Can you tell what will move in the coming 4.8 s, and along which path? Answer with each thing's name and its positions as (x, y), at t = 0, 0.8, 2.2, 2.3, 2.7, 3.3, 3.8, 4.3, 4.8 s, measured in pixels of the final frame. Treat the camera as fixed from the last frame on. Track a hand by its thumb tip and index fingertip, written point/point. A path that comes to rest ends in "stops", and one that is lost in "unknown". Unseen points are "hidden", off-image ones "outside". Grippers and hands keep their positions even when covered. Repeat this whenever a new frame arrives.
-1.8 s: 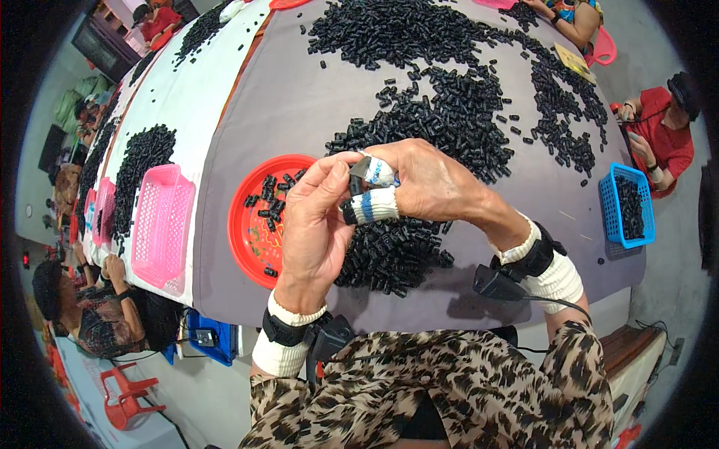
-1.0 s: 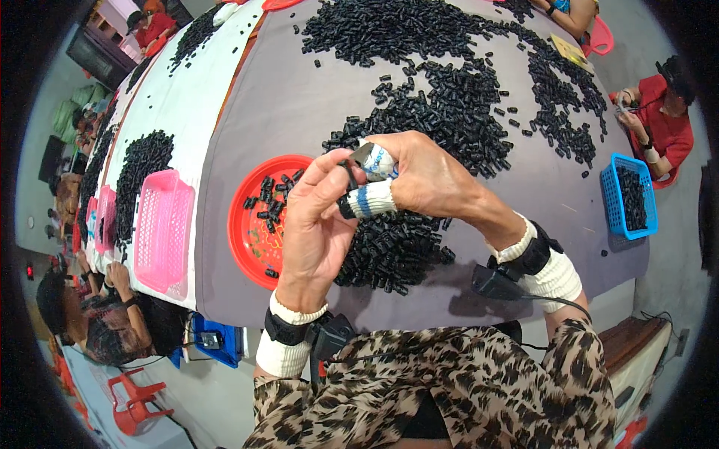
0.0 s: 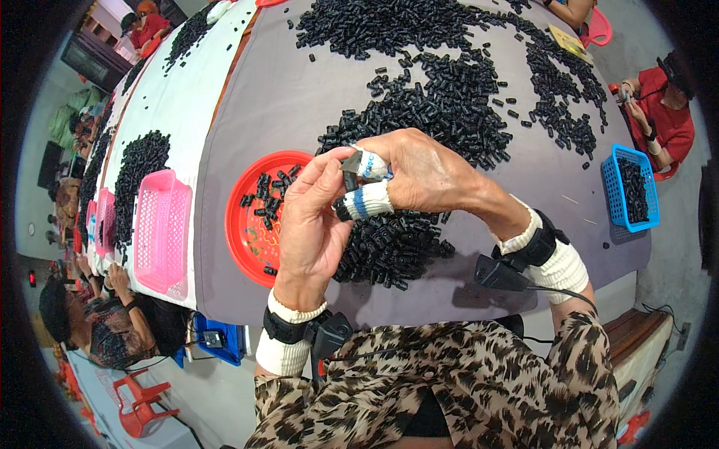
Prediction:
small blade with cloth-wrapped handle: (363, 165) (365, 165) (375, 173) (382, 175) (387, 189) (353, 201) (363, 206) (386, 201) (390, 210)
small black plastic cap: (349, 181) (352, 182) (362, 188) (368, 190) (347, 203) (339, 218) (349, 223) (374, 213) (334, 209)
left hand: (327, 167)/(349, 150) (331, 167)/(349, 151) (346, 169)/(356, 157) (351, 171)/(361, 160) (329, 197)/(345, 187) (318, 205)/(333, 191) (333, 207)/(347, 194) (361, 195)/(372, 187) (317, 200)/(330, 189)
right hand: (352, 206)/(359, 179) (353, 206)/(355, 180) (362, 210)/(362, 185) (366, 211)/(369, 188) (375, 216)/(385, 204) (339, 246)/(351, 217) (351, 247)/(365, 222) (370, 234)/(374, 213) (382, 231)/(391, 226)

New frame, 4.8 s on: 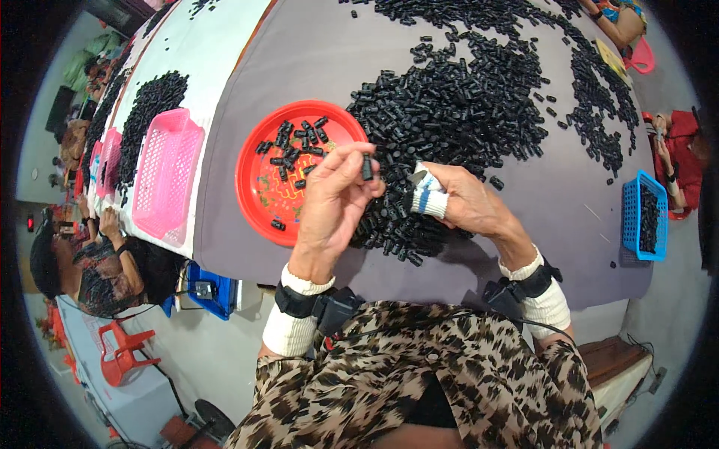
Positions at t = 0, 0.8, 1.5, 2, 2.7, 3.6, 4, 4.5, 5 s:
small blade with cloth-wrapped handle: (425, 180) (472, 153) (405, 172) (400, 171) (403, 176) stops
small black plastic cap: (367, 167) (302, 177) (372, 178) (385, 187) (387, 190) stops
left hand: (350, 154)/(366, 146) (293, 168)/(303, 159) (355, 161)/(373, 153) (374, 166)/(385, 153) (380, 166)/(389, 155) (374, 167)/(387, 157) (377, 169)/(390, 159) stops
right hand: (413, 200)/(422, 197) (461, 168)/(465, 174) (384, 205)/(396, 190) (381, 210)/(401, 191) stops

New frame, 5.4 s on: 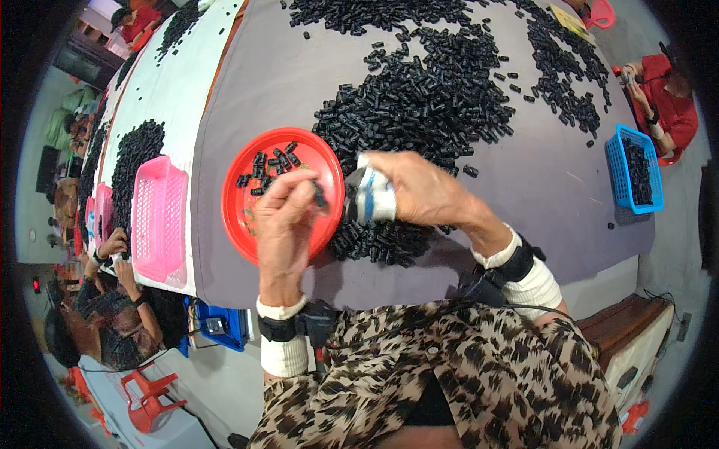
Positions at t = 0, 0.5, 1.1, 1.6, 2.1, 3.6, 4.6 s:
small blade with cloth-wrapped handle: (368, 171) (440, 146) (459, 163) (399, 155) (355, 164) (364, 173) (368, 175)
small black plastic cap: hidden hidden hidden (341, 166) (328, 183) (351, 188) (347, 188)
left hand: (306, 185)/(313, 173) (328, 197)/(325, 187) (407, 171)/(410, 165) (321, 157)/(335, 140) (307, 177)/(322, 154) (330, 177)/(344, 157) (332, 176)/(346, 156)
right hand: (354, 209)/(367, 192) (441, 167)/(436, 170) (455, 175)/(453, 180) (383, 182)/(391, 175) (331, 212)/(346, 186) (346, 216)/(361, 188) (347, 215)/(360, 194)

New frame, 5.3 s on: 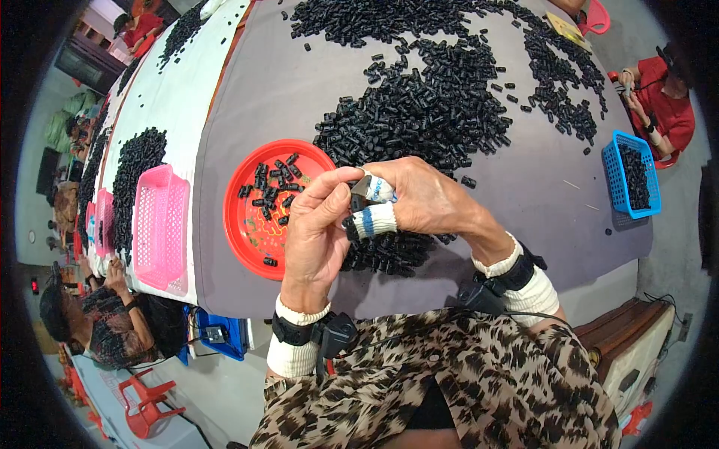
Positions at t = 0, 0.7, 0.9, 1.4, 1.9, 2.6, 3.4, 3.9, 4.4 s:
small blade with cloth-wrapped handle: (372, 189) (375, 189) (373, 190) (379, 186) (382, 183) (374, 189) (396, 153) (445, 149) (443, 161)
small black plastic cap: (357, 202) (362, 204) (360, 205) (360, 198) (363, 198) (359, 202) (315, 196) hidden hidden
left hand: (340, 188)/(355, 171) (346, 188)/(356, 171) (346, 188)/(357, 173) (344, 183)/(355, 170) (351, 188)/(360, 171) (342, 185)/(357, 171) (300, 192)/(304, 177) (395, 198)/(393, 183) (398, 185)/(398, 181)
right hand: (354, 227)/(370, 202) (356, 228)/(374, 202) (355, 229)/(373, 204) (356, 226)/(367, 203) (359, 224)/(372, 200) (355, 226)/(371, 202) (386, 183)/(390, 181) (452, 170)/(442, 173) (438, 178)/(437, 179)

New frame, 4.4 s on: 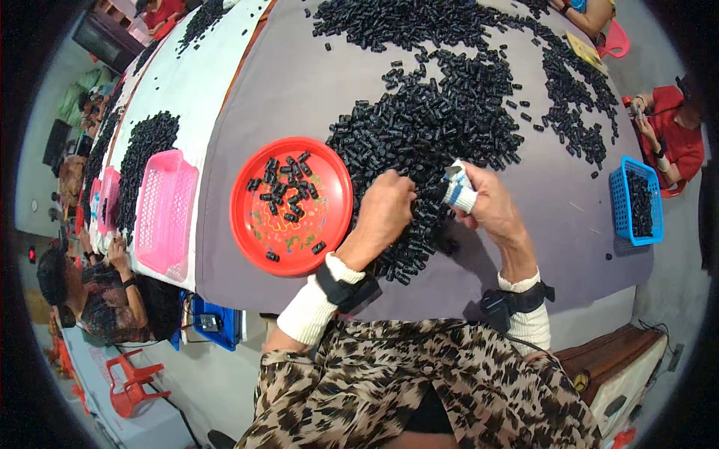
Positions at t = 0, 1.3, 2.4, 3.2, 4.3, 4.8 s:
small blade with cloth-wrapped handle: (455, 174) (398, 176) (396, 171) (395, 181) (387, 191) (392, 185)
small black plastic cap: hidden (364, 185) (367, 188) (369, 190) (373, 204) (370, 197)
left hand: (409, 193)/(409, 189) (347, 180)/(364, 158) (351, 185)/(360, 162) (349, 181)/(363, 167) (359, 185)/(369, 176) (355, 180)/(371, 170)
right hand: (449, 190)/(448, 191) (375, 214)/(387, 192) (371, 207)/(384, 186) (374, 210)/(381, 198) (368, 230)/(385, 206) (370, 225)/(384, 204)

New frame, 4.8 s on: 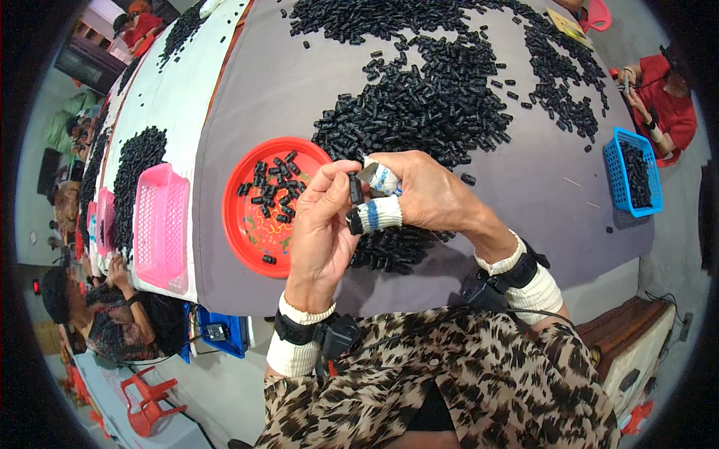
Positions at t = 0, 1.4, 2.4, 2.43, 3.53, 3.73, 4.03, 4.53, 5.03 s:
small blade with cloth-wrapped handle: (376, 175) (373, 190) (373, 180) (373, 180) (374, 184) (375, 187) (375, 188) (376, 178) (375, 178)

